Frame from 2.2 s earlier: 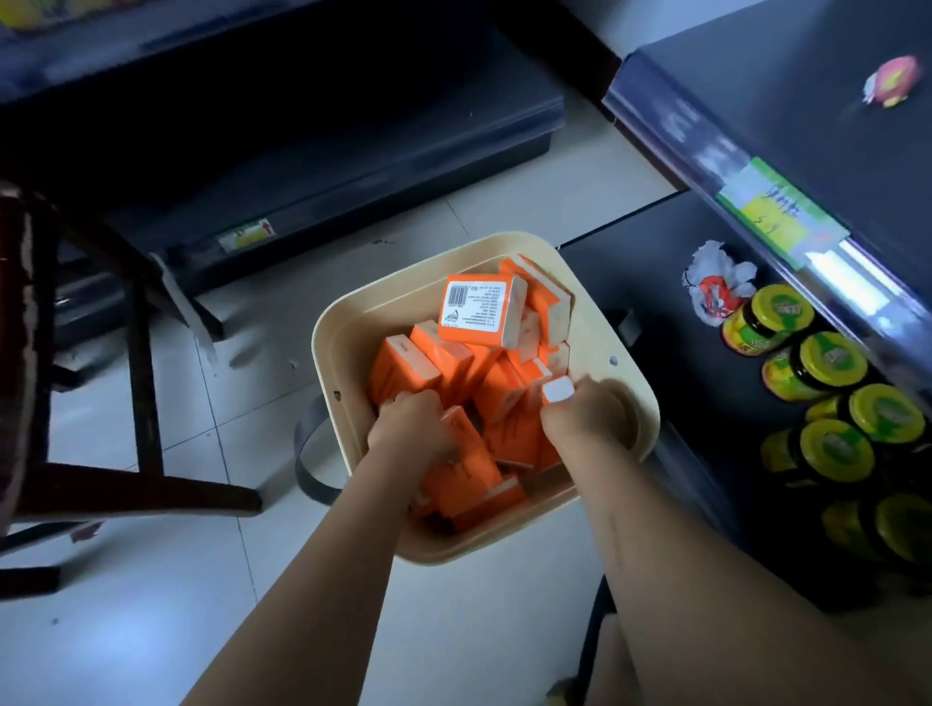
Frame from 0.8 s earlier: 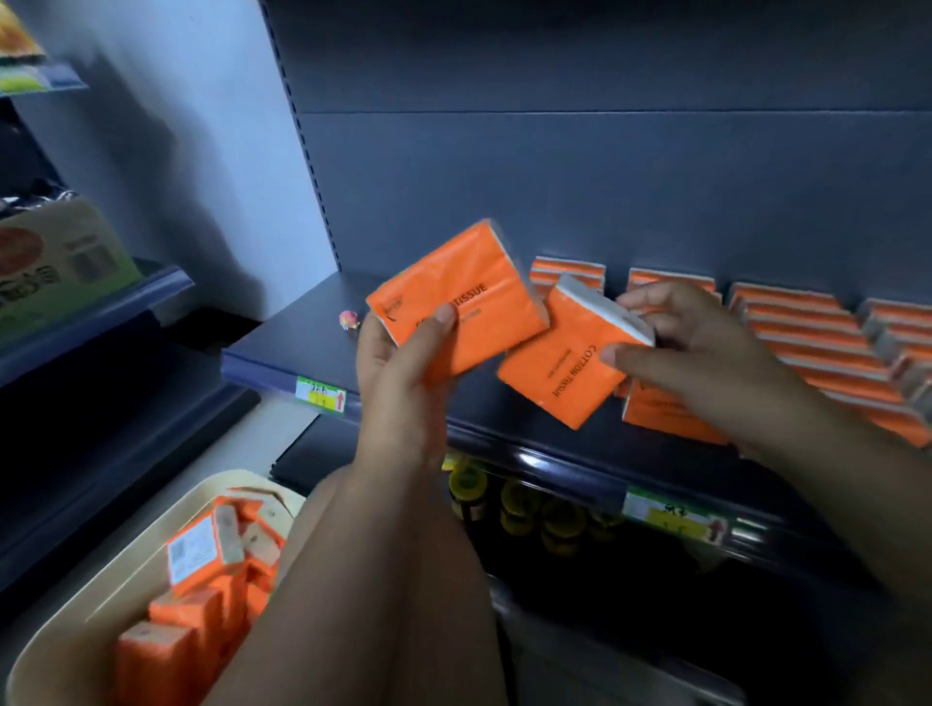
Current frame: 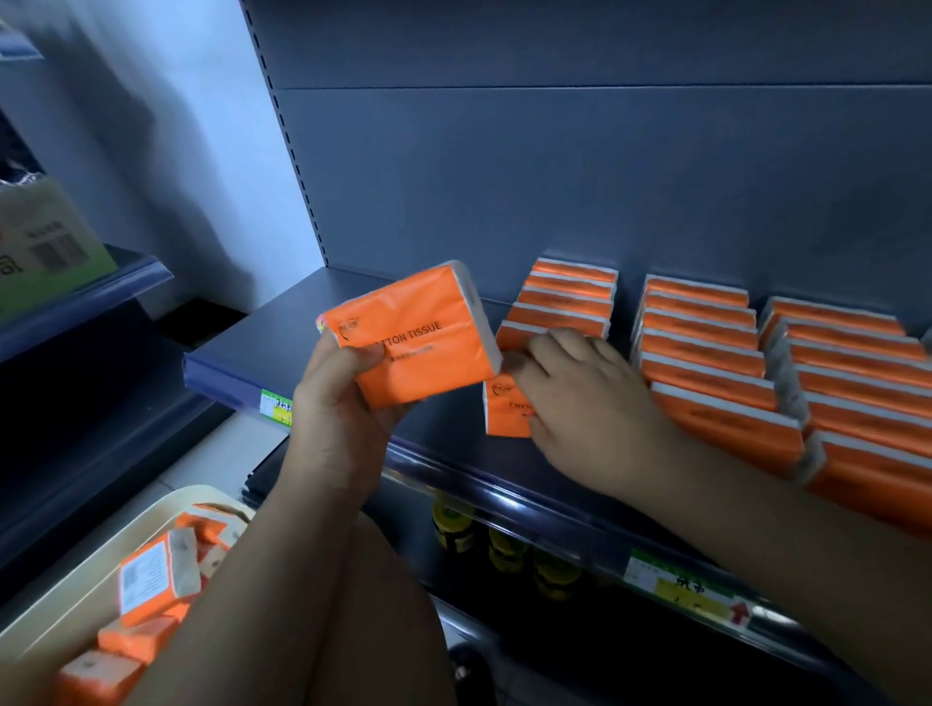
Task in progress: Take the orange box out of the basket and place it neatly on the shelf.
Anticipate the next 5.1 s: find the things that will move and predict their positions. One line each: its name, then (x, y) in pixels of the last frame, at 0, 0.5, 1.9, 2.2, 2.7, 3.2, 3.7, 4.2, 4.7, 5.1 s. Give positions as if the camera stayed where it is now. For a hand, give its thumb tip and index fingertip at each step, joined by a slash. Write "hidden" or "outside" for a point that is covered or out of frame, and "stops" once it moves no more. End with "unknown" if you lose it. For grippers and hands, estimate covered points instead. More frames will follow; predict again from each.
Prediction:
orange tissue pack: (527, 399) (527, 362) (538, 367) stops
orange tissue pack: (412, 335) (438, 372) (533, 415) (522, 419) stops
orange tissue pack: (157, 575) (157, 575) (157, 575) (157, 575) (157, 575) (157, 575) (157, 575) (149, 574) (60, 554) (134, 432)
orange tissue pack: (209, 530) (209, 530) (209, 530) (209, 530) (209, 530) (209, 530) (209, 530) (197, 530) (155, 499) (238, 381)
left hand: (378, 356)/(391, 312) (402, 372)/(415, 338) (485, 419)/(480, 391) (483, 418)/(456, 374) (218, 560)/(182, 476) outside/(15, 672) (186, 610)/(130, 587) (171, 589)/(135, 573) (8, 573)/outside (115, 494)/(105, 436)
right hand: (538, 419)/(512, 365) (538, 400)/(544, 364) (575, 422)/(598, 380) (571, 427)/(600, 388) (182, 495)/(248, 386) (132, 613)/(188, 584) (181, 565)/(211, 547) (213, 546)/(226, 528) (184, 490)/(195, 486) (258, 416)/(264, 417)

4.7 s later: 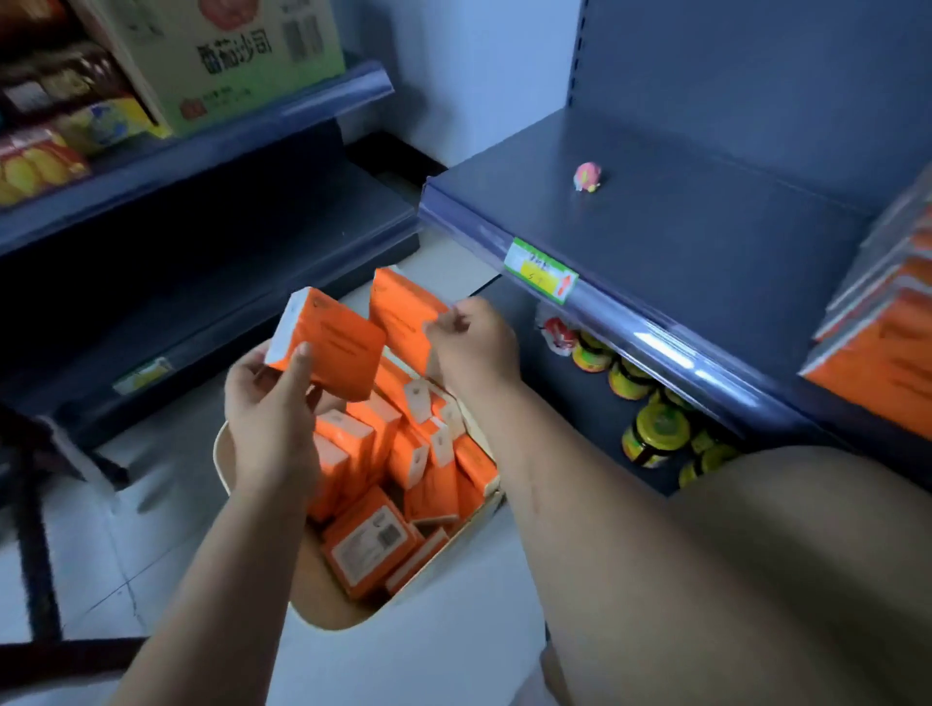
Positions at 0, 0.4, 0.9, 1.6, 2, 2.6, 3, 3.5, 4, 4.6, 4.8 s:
orange tissue pack: (328, 344) (465, 244) outside outside outside outside outside outside outside stops
orange tissue pack: (408, 320) (646, 208) hidden hidden outside outside outside outside outside stops
left hand: (302, 348)/(285, 344) (463, 307)/(449, 239) outside outside outside outside outside outside outside outside outside
right hand: (436, 320)/(445, 319) (651, 262)/(666, 265) outside unknown

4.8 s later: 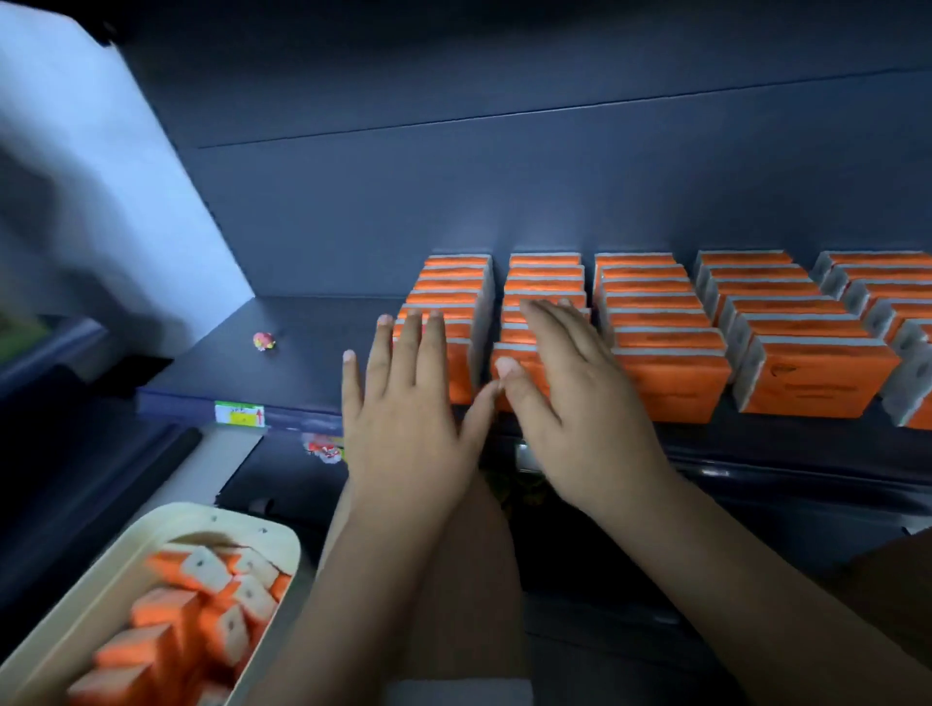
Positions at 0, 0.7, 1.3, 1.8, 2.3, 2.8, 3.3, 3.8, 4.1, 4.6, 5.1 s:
orange tissue pack: hidden (138, 618) (138, 618) (144, 607) (52, 542) (100, 316) (441, 215) (594, 238) (699, 263) (885, 305) outside
orange tissue pack: hidden (75, 620) (144, 569) (147, 562) (92, 467) (222, 274) (548, 233) (692, 241) (813, 272) outside outside
left hand: (486, 374)/(423, 319) (36, 695)/outside (173, 626)/(132, 621) (158, 610)/(134, 617) (61, 557)/(42, 538) (117, 325)/(121, 345) (468, 264)/(402, 214) (593, 282)/(546, 219) (669, 307)/(649, 228) (835, 307)/(817, 252) (853, 359)/(888, 278)
right hand: (509, 358)/(528, 304) (92, 600)/(137, 558) (160, 569)/(174, 548) (169, 555)/(157, 562) (114, 458)/(134, 438) (237, 297)/(247, 268) (569, 268)/(574, 232) (731, 278)/(741, 231) (865, 315)/(882, 257) outside outside

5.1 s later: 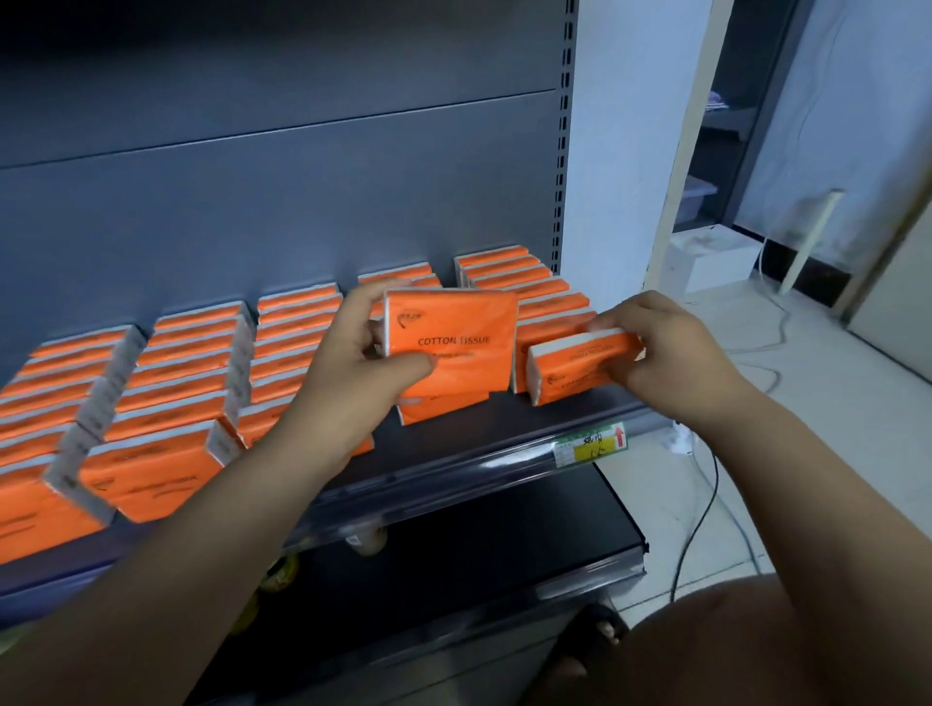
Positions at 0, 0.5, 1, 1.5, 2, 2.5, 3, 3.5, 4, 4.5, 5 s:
orange tissue pack: (450, 342) (441, 365) (445, 382) (443, 393) (420, 407) stops
left hand: (426, 363)/(417, 290) (423, 384)/(399, 347) (413, 401)/(402, 363) (410, 397)/(400, 363) (426, 392)/(374, 340) (35, 478)/outside unknown
right hand: (622, 372)/(592, 332) (602, 370)/(587, 321) (487, 385)/(479, 331) (483, 393)/(474, 352) (430, 390)/(427, 318) (106, 431)/(147, 350) unknown

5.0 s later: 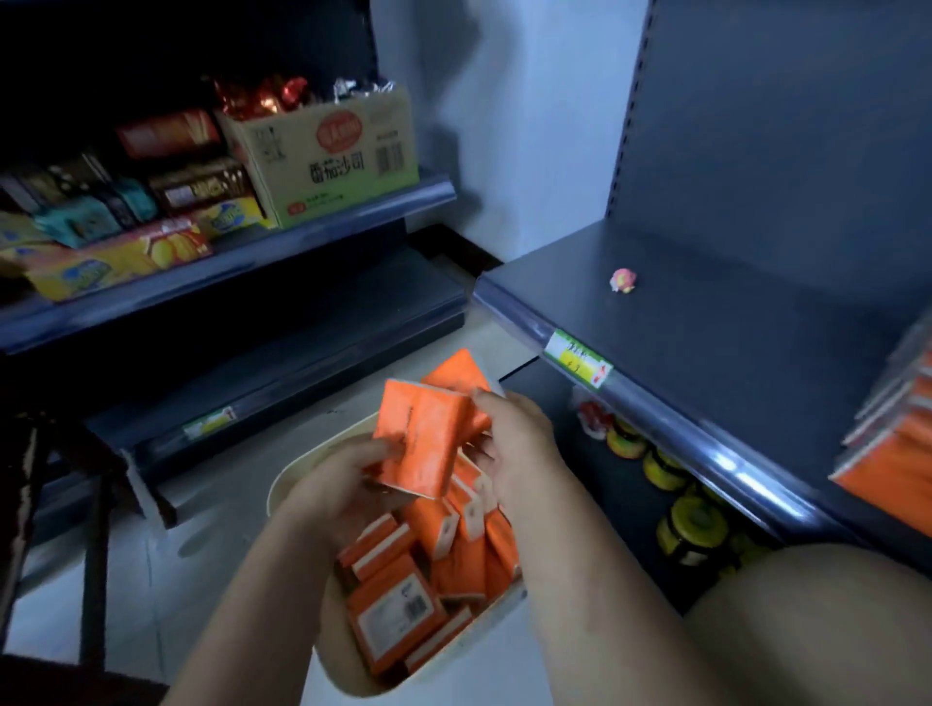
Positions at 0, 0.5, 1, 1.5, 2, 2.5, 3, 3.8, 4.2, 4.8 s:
orange tissue pack: (419, 437) (860, 374) hidden hidden hidden hidden hidden hidden hidden hidden
orange tissue pack: (463, 387) (885, 326) hidden hidden hidden hidden hidden hidden outside hidden
left hand: (405, 452)/(415, 449) (720, 375)/(724, 378) unknown
right hand: (468, 395)/(474, 393) outside unknown

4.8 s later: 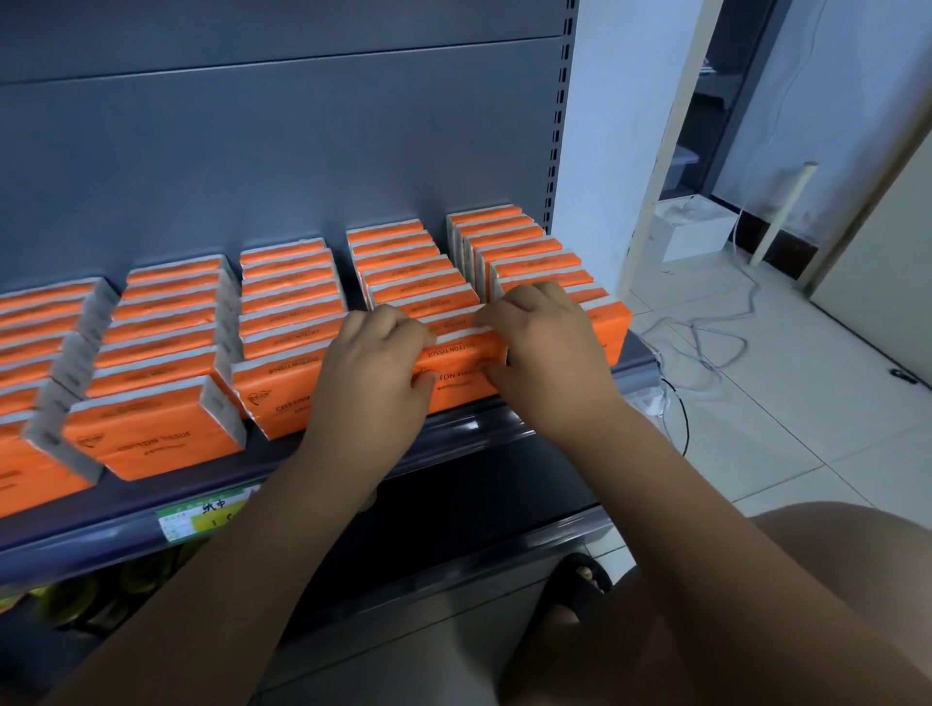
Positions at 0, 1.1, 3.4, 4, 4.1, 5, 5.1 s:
orange tissue pack: (457, 367) (491, 357) stops
left hand: (421, 382)/(423, 345) outside outside outside outside outside outside
right hand: (506, 369)/(488, 331) outside outside outside outside outside outside

